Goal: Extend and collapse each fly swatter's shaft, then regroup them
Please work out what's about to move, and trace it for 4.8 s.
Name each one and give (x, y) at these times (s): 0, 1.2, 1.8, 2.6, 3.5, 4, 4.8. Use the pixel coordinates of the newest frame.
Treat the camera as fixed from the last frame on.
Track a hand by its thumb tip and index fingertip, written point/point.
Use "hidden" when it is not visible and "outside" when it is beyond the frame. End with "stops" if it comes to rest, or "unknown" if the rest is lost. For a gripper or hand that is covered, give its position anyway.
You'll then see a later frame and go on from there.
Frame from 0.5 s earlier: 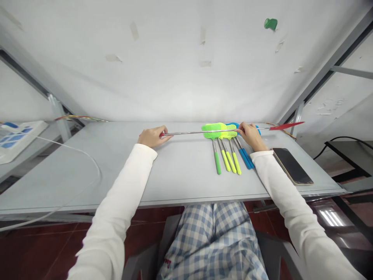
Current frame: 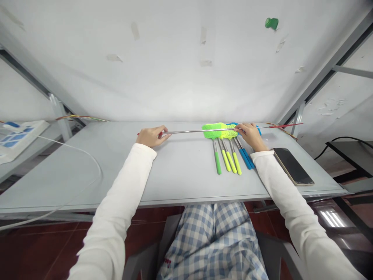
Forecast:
red telescopic fly swatter: (220, 130) (228, 135) (204, 134) (203, 137) (196, 139) (202, 139) (223, 131)
left hand: (170, 134)/(165, 133) (197, 144)/(196, 140) (180, 137)/(175, 139) (193, 142)/(189, 142) (189, 141)/(184, 144) (197, 143)/(191, 143) (194, 140)/(183, 148)
right hand: (236, 129)/(236, 131) (211, 139)/(210, 140) (224, 135)/(224, 138) (214, 137)/(211, 132) (218, 135)/(216, 137) (210, 140)/(207, 138) (247, 123)/(242, 121)

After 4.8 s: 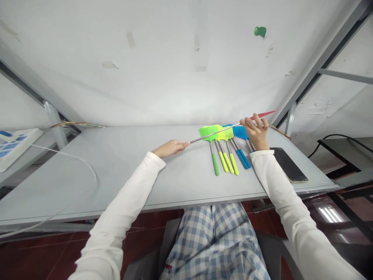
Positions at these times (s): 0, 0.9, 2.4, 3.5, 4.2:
red telescopic fly swatter: (219, 132) (211, 133) (215, 133) (202, 137) (193, 136)
left hand: (190, 143)/(180, 151) (178, 142)/(176, 144) (169, 141)/(168, 140) (178, 138)/(173, 142) (179, 138)/(175, 141)
right hand: (241, 124)/(237, 122) (229, 131)/(226, 135) (227, 131)/(226, 134) (221, 136)/(218, 140) (217, 131)/(224, 117)

